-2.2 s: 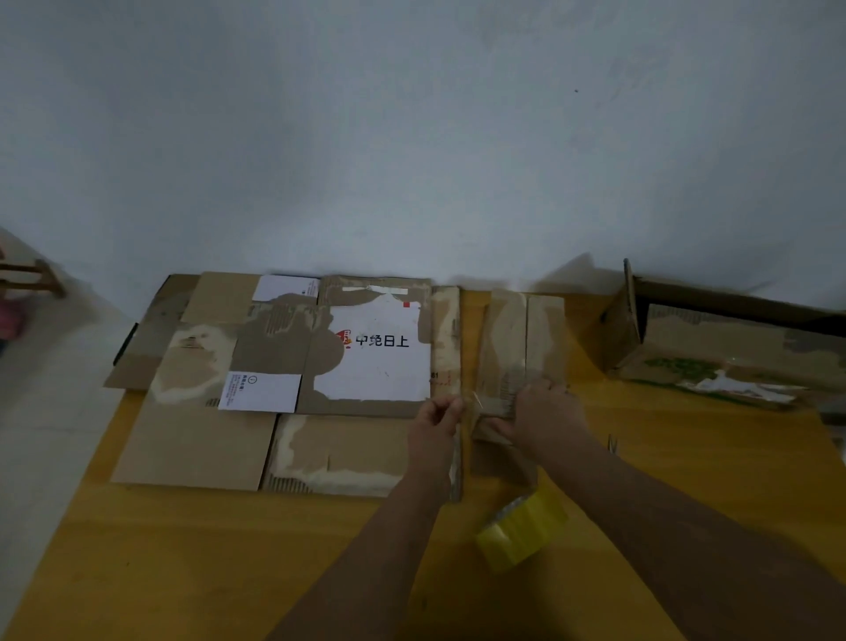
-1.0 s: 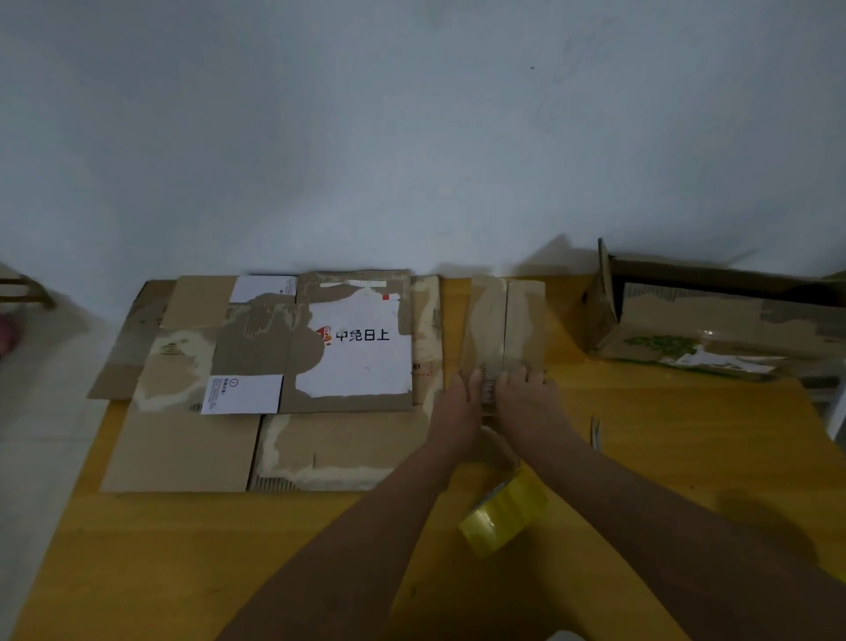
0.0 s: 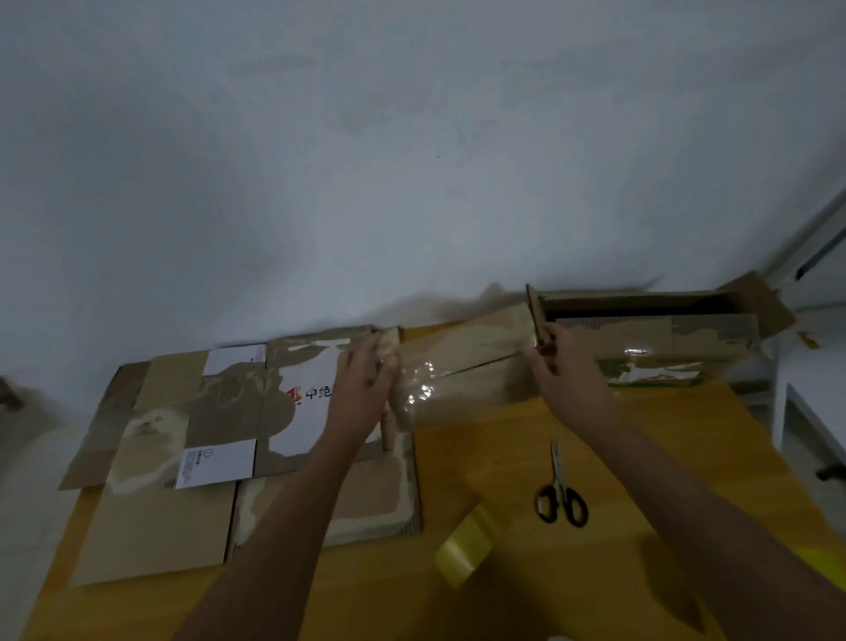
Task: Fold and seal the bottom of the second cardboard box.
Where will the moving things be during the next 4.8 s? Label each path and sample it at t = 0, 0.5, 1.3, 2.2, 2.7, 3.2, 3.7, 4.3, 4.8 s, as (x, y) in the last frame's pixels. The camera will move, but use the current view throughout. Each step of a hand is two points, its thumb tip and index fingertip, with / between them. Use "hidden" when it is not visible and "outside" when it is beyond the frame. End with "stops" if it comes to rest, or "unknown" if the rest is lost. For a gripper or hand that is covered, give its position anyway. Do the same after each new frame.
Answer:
plain brown cardboard box: (465, 370) (476, 383) (455, 379) (464, 407) stops
yellowish packing tape roll: (469, 545) (469, 545) (469, 545) (469, 545) (466, 569) (503, 542) (564, 474) (550, 443) (548, 446)
left hand: (393, 358)/(383, 338) (409, 350)/(394, 326) (414, 397)/(420, 365) (387, 506)/(394, 500) (441, 579)/(466, 605) (444, 528)/(448, 533) (403, 447)/(407, 447) (402, 438)/(395, 441) (423, 435)/(396, 443)
right hand: (526, 345)/(542, 322) (524, 400)/(522, 407) (511, 407)/(509, 404) (472, 469)/(463, 469) (450, 555)/(475, 565) (491, 518)/(515, 533) (531, 430)/(555, 449) (520, 418)/(539, 422) (496, 424)/(538, 438)

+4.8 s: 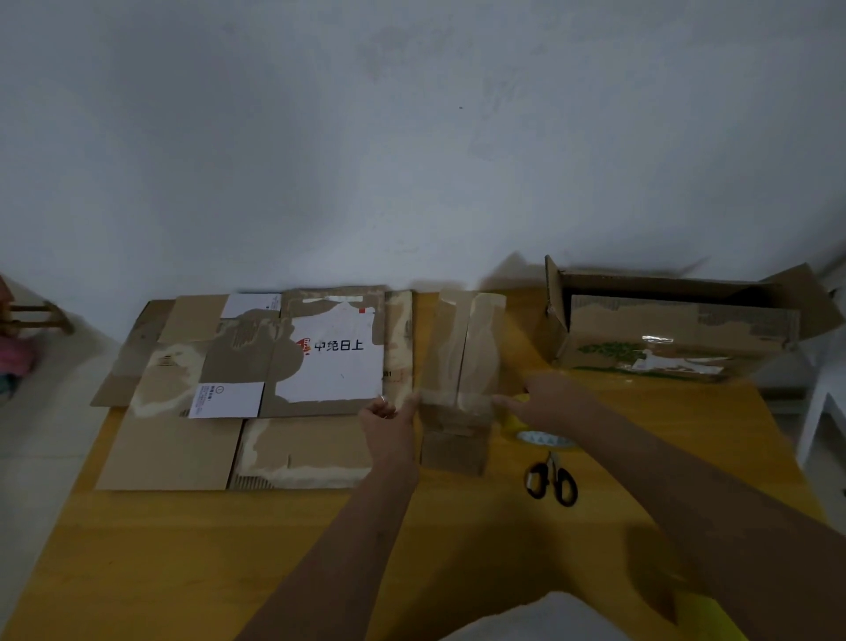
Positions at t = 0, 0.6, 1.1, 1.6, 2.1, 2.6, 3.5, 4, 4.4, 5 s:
plain brown cardboard box: (463, 377) (463, 377) (463, 377) (472, 369) (471, 369) (469, 367) (473, 361) stops
yellowish packing tape roll: (542, 423) (523, 454) (530, 451) (520, 448) (528, 436) (528, 436) (528, 436) (533, 437) (527, 443) (564, 465)
black-handled scissors: (551, 470) (551, 470) (551, 470) (551, 470) (548, 474) (589, 472) (485, 391) stops
left hand: (418, 397)/(392, 402) (412, 377)/(393, 373) (371, 386)/(378, 392) (470, 439)/(477, 407) (479, 434)/(479, 408) (469, 438)/(474, 417) (439, 429)/(453, 420) (521, 421)/(488, 427) (531, 435)/(497, 432) (535, 449)/(534, 454)
right hand: (492, 395)/(534, 414) (484, 404)/(523, 432) (488, 404)/(527, 426) (487, 406)/(519, 427) (549, 477)/(565, 476) (587, 490)/(611, 486) (495, 402)/(477, 373) stops

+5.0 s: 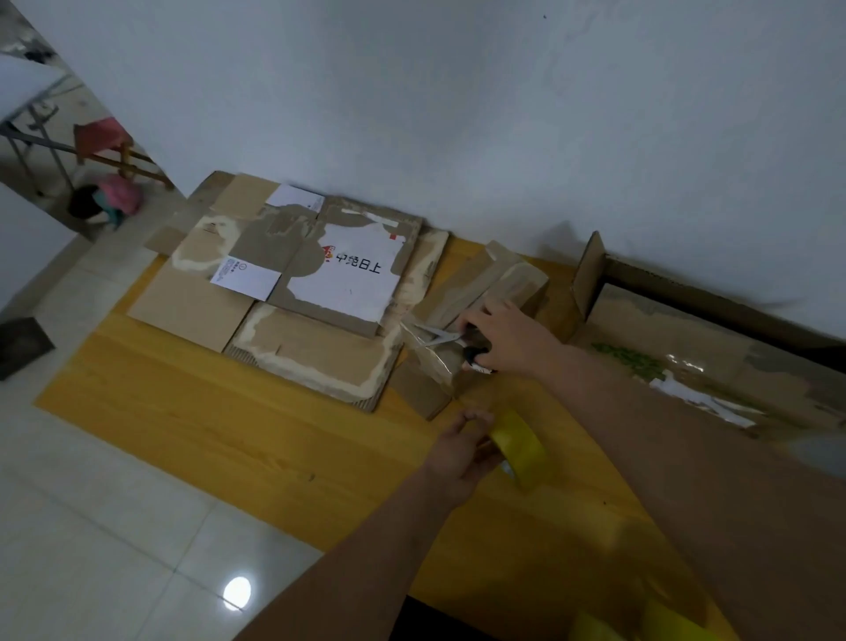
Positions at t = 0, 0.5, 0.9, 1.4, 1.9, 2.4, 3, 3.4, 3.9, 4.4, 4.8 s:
yellowish packing tape roll: (517, 447) (518, 448) (517, 447) (516, 445) (465, 473) (411, 452) (395, 451) stops
black-handled scissors: (456, 340) (560, 376) (517, 381) (514, 382) (508, 391) (503, 404) (502, 406) (511, 423) (539, 492) (522, 449) (527, 440)
left hand: (495, 421)/(491, 424) (490, 420)/(490, 424) (491, 419)/(491, 423) (490, 417)/(494, 418) (428, 444)/(434, 444) (359, 443)/(370, 444) (375, 356)/(377, 349) (441, 337)/(465, 331) (441, 335)/(465, 331) (443, 337)/(466, 334) (440, 331)/(465, 328)
right hand: (470, 358)/(460, 329) (571, 399)/(554, 381) (533, 397)/(515, 380) (537, 377)/(515, 381) (530, 389)/(512, 390) (529, 406)/(513, 399) (525, 419)/(514, 404) (535, 438)/(527, 416) (539, 513)/(561, 477) (528, 462)/(540, 444) (483, 387)/(472, 400)

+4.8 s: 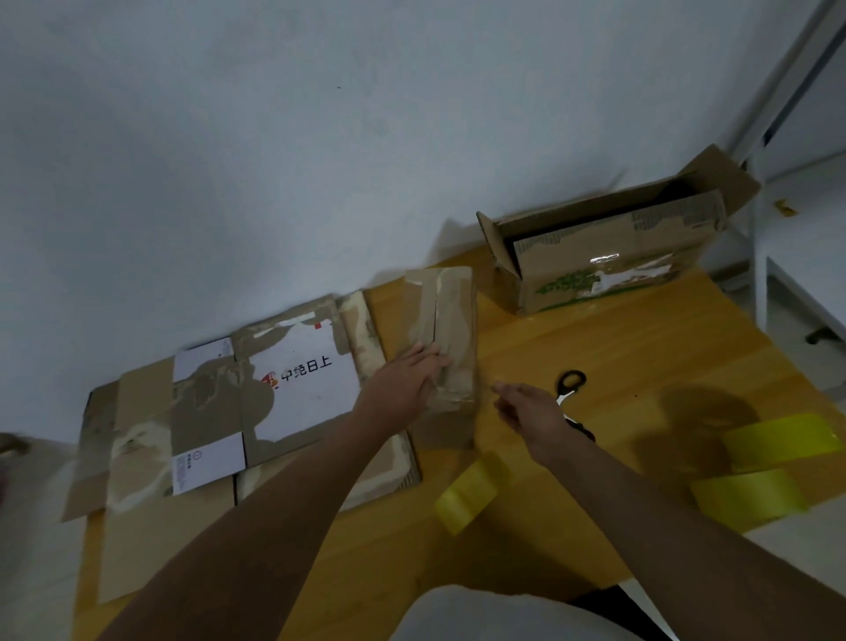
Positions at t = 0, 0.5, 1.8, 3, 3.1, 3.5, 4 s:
plain brown cardboard box: (439, 346) (425, 360) stops
left hand: (432, 367)/(446, 351) (453, 395)/(435, 377) (470, 395)/(446, 349) (434, 342)/(430, 337) (383, 318)/(391, 326) (339, 417)/(377, 426) (371, 414)/(378, 419)
right hand: (495, 384)/(495, 401) (501, 363)/(504, 381) (453, 383)/(465, 363) (455, 409)/(458, 395) (444, 401)/(448, 383) (414, 406)/(448, 395) (410, 406)/(445, 398)

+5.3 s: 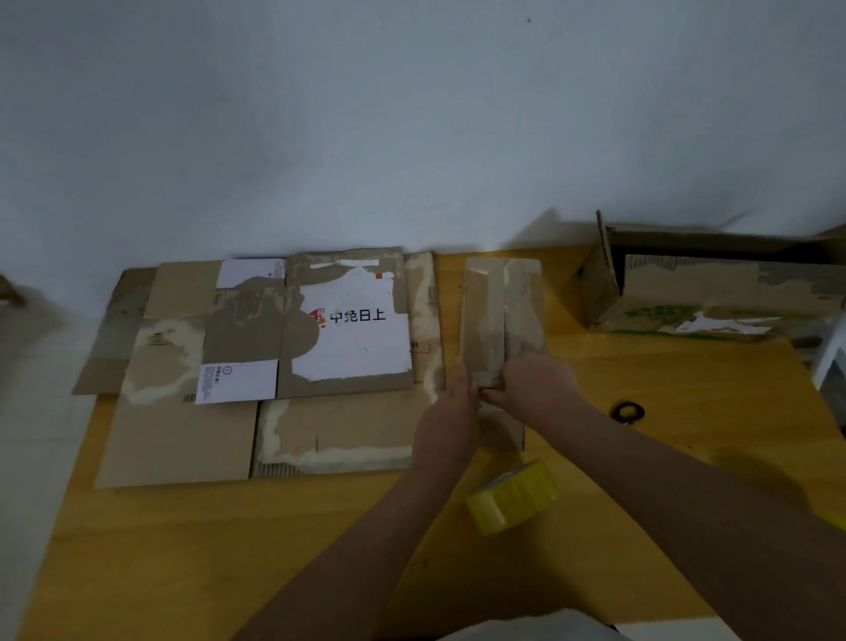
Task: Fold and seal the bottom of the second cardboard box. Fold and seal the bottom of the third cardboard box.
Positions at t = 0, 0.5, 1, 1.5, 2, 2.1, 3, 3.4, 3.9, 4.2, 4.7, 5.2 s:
plain brown cardboard box: (501, 344) (498, 345) (496, 346) (495, 351) (506, 308) (514, 291) (516, 333) (492, 344) (497, 364) (496, 363) (627, 189) (693, 204)
left hand: (473, 387)/(459, 354) (457, 389)/(437, 381) (461, 392)/(449, 366) (508, 373)/(471, 336) (491, 343)/(477, 289) (487, 330)/(482, 269) (479, 349)/(460, 306) (431, 329)/(432, 337) (421, 302)/(431, 370) (409, 326)/(432, 347) (563, 168)/(563, 192) (683, 157)/(658, 182)
right hand: (474, 384)/(516, 391) (502, 388)/(511, 381) (517, 384)/(510, 372) (559, 364)/(565, 372) (560, 328)/(542, 330) (557, 331)/(536, 333) (603, 345)/(610, 334) (577, 356)/(585, 349) (586, 403)/(585, 402) (613, 391)/(610, 385) (811, 281)/(775, 278) outside/(831, 214)

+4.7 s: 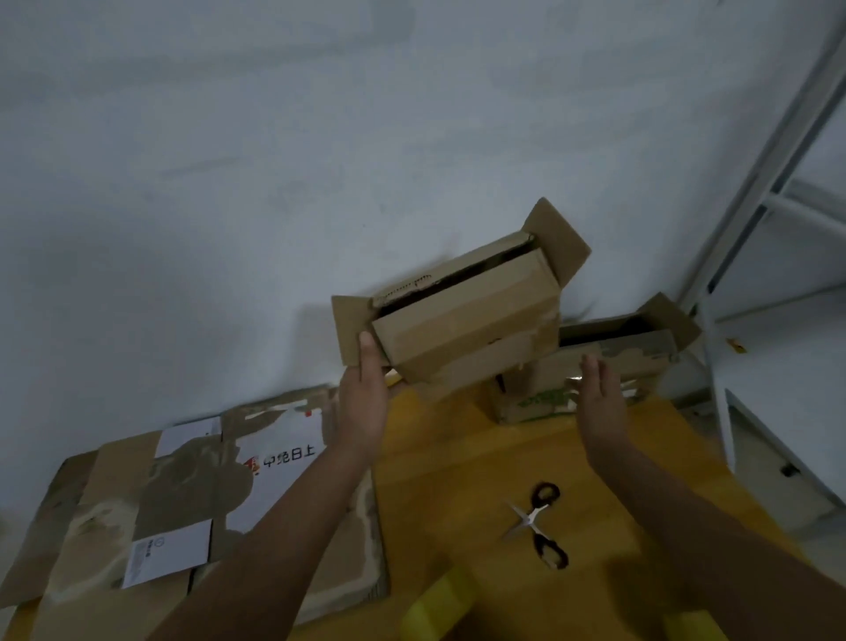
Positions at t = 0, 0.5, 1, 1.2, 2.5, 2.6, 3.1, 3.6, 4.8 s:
plain brown cardboard box: (463, 315) (542, 306) (544, 299) stops
cardboard box with white printed label: (235, 482) (235, 482) (235, 482) (235, 482) (275, 474) (295, 475) (340, 486) (376, 461) (390, 468)
left hand: (369, 327)/(393, 334) (494, 286)/(493, 302) (478, 320)/(474, 326) (441, 392)/(441, 389) (260, 552)/(254, 502) (276, 560)/(275, 503) (295, 528)/(304, 517) (283, 444)/(297, 461) (297, 413)/(303, 413)
right hand: (589, 358)/(579, 358) (617, 303)/(615, 302) (586, 339)/(582, 337) (540, 390)/(534, 387) (370, 470)/(374, 474) (397, 472)/(399, 476) (448, 483)/(445, 488) (447, 422)/(455, 426) (458, 396)/(464, 394)

